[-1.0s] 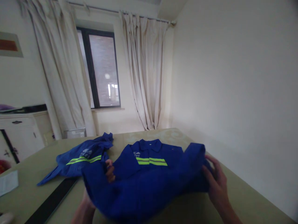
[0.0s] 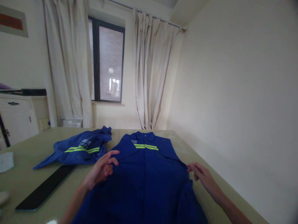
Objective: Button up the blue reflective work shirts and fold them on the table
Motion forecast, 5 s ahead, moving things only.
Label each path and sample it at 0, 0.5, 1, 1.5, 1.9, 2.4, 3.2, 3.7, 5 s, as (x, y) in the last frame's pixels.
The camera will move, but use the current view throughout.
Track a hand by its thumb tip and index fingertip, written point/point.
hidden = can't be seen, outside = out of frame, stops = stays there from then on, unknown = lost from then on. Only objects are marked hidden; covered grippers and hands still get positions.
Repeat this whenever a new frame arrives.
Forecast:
blue reflective work shirt: (145, 174) (144, 165) (142, 160) (143, 162) stops
left hand: (113, 155)/(119, 154) (127, 164)/(126, 160) (132, 171)/(128, 162) (145, 179)/(146, 176) (143, 175)/(144, 177) (149, 195)/(148, 178) (143, 173)/(145, 173) (144, 175)/(145, 171) (143, 180)/(147, 177)
right hand: (189, 164)/(186, 167) (156, 164)/(158, 156) (153, 162)/(156, 153) (146, 177)/(146, 172) (144, 189)/(141, 179) (150, 175)/(147, 174) (148, 173)/(148, 171) (145, 171)/(147, 172) (143, 175)/(142, 181)

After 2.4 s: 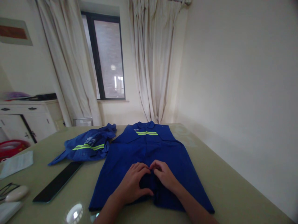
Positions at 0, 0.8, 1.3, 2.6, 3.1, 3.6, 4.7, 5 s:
left hand: (153, 192)/(152, 175) (145, 169)/(148, 170) (147, 171)/(148, 167) (147, 176)/(151, 173) (139, 171)/(145, 163) (141, 162)/(145, 164) (146, 159)/(146, 164) (146, 160)/(145, 164)
right hand: (154, 172)/(151, 170) (151, 170)/(152, 168) (147, 167)/(151, 168) (146, 172)/(146, 177) (151, 168)/(145, 163) (150, 166)/(146, 164) (148, 163)/(146, 164) (147, 162)/(148, 165)

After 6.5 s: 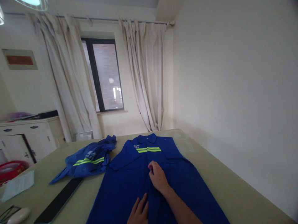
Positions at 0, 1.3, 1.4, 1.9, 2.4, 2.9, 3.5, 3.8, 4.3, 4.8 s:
left hand: (147, 215)/(155, 208) (147, 172)/(149, 175) (147, 172)/(149, 175) (147, 172)/(149, 174) (147, 172)/(149, 175) (150, 176)/(152, 171) (153, 193)/(155, 181) (146, 171)/(148, 173) (147, 170)/(149, 172) (147, 173)/(151, 167)
right hand: (153, 173)/(149, 169) (152, 177)/(152, 172) (151, 180)/(150, 176) (151, 173)/(150, 176) (150, 175)/(152, 176) (155, 171)/(153, 168) (151, 170)/(150, 169) (152, 173)/(151, 172) (152, 171)/(150, 173) (155, 170)/(152, 167)

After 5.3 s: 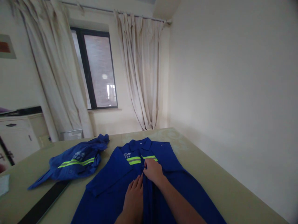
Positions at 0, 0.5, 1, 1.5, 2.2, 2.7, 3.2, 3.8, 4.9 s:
blue reflective work shirt: (146, 185) (145, 183) (143, 184) (143, 186) (140, 183) (141, 184) (139, 180) (139, 182) (138, 182)
left hand: (143, 194)/(148, 181) (140, 167)/(141, 167) (139, 164)/(142, 166) (128, 168)/(128, 168) unknown
right hand: (146, 169)/(145, 167) (145, 171)/(143, 170) (143, 167)/(143, 170) (157, 165)/(155, 162) (188, 144)/(190, 140) (138, 167)/(138, 167) (141, 160)/(140, 161) (139, 157)/(139, 160) (137, 163)/(136, 161)

